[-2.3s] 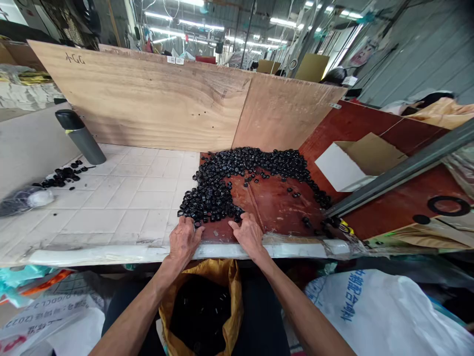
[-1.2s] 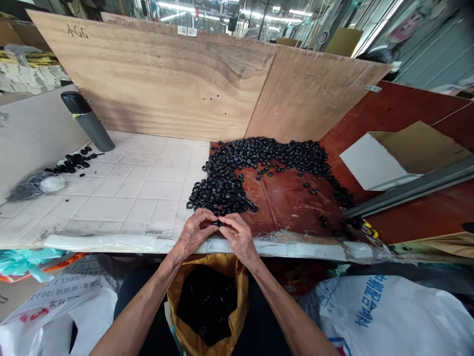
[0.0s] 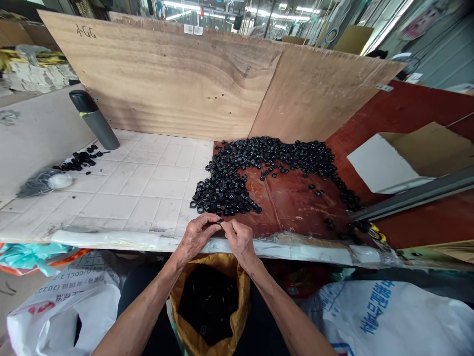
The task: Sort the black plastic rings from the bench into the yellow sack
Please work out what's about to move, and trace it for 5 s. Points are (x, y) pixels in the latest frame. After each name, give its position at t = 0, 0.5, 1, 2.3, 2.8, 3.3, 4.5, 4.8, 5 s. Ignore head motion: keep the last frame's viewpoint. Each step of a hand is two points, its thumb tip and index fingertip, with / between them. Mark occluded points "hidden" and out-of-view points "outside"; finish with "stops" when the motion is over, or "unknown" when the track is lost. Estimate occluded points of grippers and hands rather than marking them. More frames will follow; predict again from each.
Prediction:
small stack of black plastic rings: (220, 222) (221, 223) (222, 235) hidden hidden hidden hidden hidden hidden
left hand: (220, 226)/(221, 222) (220, 226)/(221, 222) (223, 238)/(224, 235) (205, 215)/(201, 201) (211, 227)/(212, 215) (214, 226)/(216, 217) stops
right hand: (225, 223)/(225, 234) (225, 228)/(222, 225) (227, 237)/(223, 237) (230, 222)/(227, 207) (232, 225)/(230, 213) (228, 226)/(220, 223) (219, 226)/(217, 222) stops

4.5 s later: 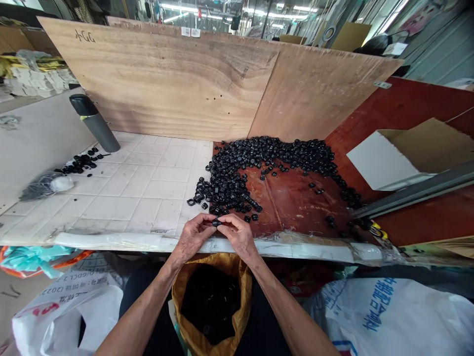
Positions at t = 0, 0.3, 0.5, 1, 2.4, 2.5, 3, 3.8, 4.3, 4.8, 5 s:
small stack of black plastic rings: hidden hidden hidden hidden hidden hidden (214, 222) (219, 224) (219, 224) (217, 224) (219, 232)
left hand: (216, 227)/(216, 219) (216, 228)/(217, 220) (215, 227)/(216, 219) (216, 228)/(217, 220) (217, 227)/(215, 223) (218, 221)/(219, 215) (213, 226)/(216, 216) (220, 229)/(219, 223) (218, 228)/(217, 222) (218, 227)/(218, 222) (217, 239)/(217, 234)
right hand: (219, 226)/(217, 222) (221, 225)/(215, 221) (221, 225)/(217, 221) (220, 224)/(217, 219) (236, 225)/(234, 216) (234, 221)/(228, 212) (235, 221)/(230, 217) (223, 224)/(221, 217) (222, 226)/(220, 225) (222, 228)/(219, 225) (221, 238)/(220, 235)

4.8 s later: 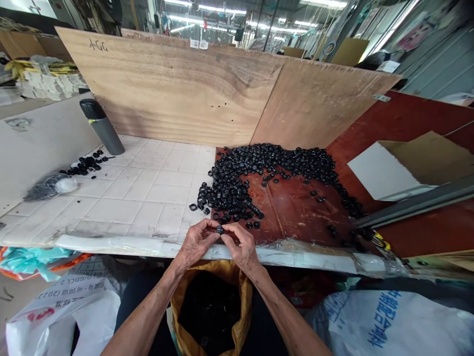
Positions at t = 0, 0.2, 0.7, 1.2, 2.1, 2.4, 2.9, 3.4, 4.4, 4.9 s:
small stack of black plastic rings: hidden hidden hidden (215, 230) (223, 230) (224, 229) (224, 228) (222, 229) stops
left hand: (221, 233)/(220, 227) (220, 245)/(220, 240) (223, 215)/(226, 212) (213, 234)/(214, 223) (224, 233)/(223, 226) (223, 233)/(222, 226) (224, 234)/(223, 227) stops
right hand: (225, 234)/(222, 231) (224, 244)/(222, 241) (245, 226)/(241, 223) (243, 231)/(239, 222) (228, 234)/(225, 229) (228, 232)/(231, 229) (227, 232)/(230, 225) (228, 232)/(223, 228) (227, 232)/(226, 226) (235, 219)/(236, 219)

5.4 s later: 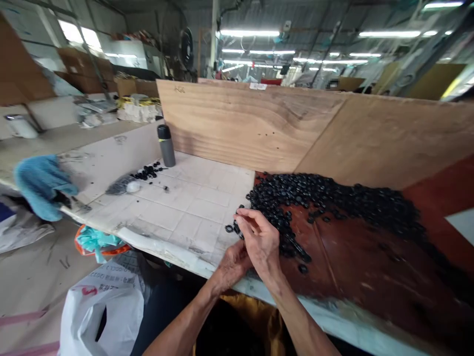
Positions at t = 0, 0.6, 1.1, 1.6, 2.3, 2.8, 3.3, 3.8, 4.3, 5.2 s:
small stack of black plastic rings: (257, 256) (253, 251) (260, 251) (258, 254) (258, 255) (258, 254) (260, 268) hidden hidden hidden
left hand: (258, 257)/(256, 252) (259, 258)/(257, 251) (260, 257)/(256, 249) (260, 259)/(258, 252) (261, 260)/(259, 253) (260, 259)/(256, 251) (259, 274)/(262, 268) (256, 250)/(258, 247) (258, 259)/(261, 252) (267, 261)/(269, 255)
right hand: (236, 214)/(235, 210) (272, 251)/(270, 247) (267, 254)/(265, 248) (263, 255)/(259, 253) (265, 257)/(260, 260) (265, 259)/(263, 266) (263, 272)/(260, 271) (292, 262)/(287, 260) (270, 255)/(269, 254) (272, 258)/(265, 259)

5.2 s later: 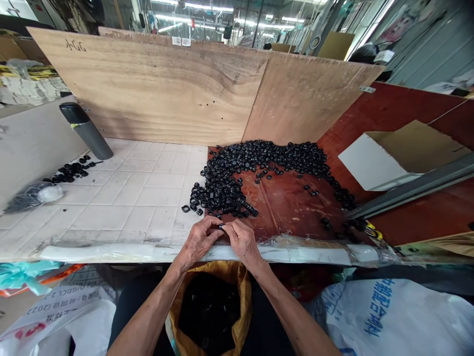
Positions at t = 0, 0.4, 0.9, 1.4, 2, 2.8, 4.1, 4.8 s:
small stack of black plastic rings: hidden hidden hidden hidden (222, 224) (223, 225) (220, 224) (218, 246)
left hand: (222, 231)/(224, 225) (221, 230)/(222, 225) (222, 231)/(223, 226) (219, 228)/(218, 221) (220, 227)/(219, 222) (222, 228)/(220, 223) (223, 228)/(220, 225) (218, 252)/(217, 248)
right hand: (226, 226)/(222, 229) (227, 227)/(227, 234) (227, 231)/(224, 227) (243, 224)/(241, 217) (227, 227)/(221, 220) (226, 229)/(225, 223) (225, 230)/(224, 227) (220, 250)/(221, 254)

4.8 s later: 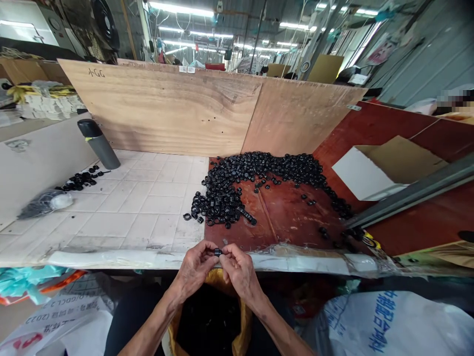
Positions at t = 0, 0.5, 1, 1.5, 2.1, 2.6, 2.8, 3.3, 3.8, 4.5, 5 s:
small stack of black plastic rings: hidden hidden (220, 225) (220, 227) (220, 227) (219, 226) (219, 227) (218, 244) hidden hidden hidden
left hand: (218, 259)/(217, 254) (212, 226)/(214, 226) (219, 228)/(218, 221) (220, 230)/(219, 225) (221, 231)/(221, 226) (219, 229)/(218, 225) (220, 229)/(219, 226) (213, 249)/(220, 243) (213, 229)/(216, 226) (214, 229)/(218, 232) (214, 229)/(217, 229)
right hand: (220, 257)/(221, 261) (224, 228)/(223, 226) (223, 230)/(221, 223) (224, 227)/(224, 223) (226, 224)/(224, 232) (222, 229)/(222, 235) (223, 229)/(222, 231) (220, 244)/(223, 252) (236, 228)/(235, 219) (218, 233)/(216, 236) (227, 225)/(227, 222)

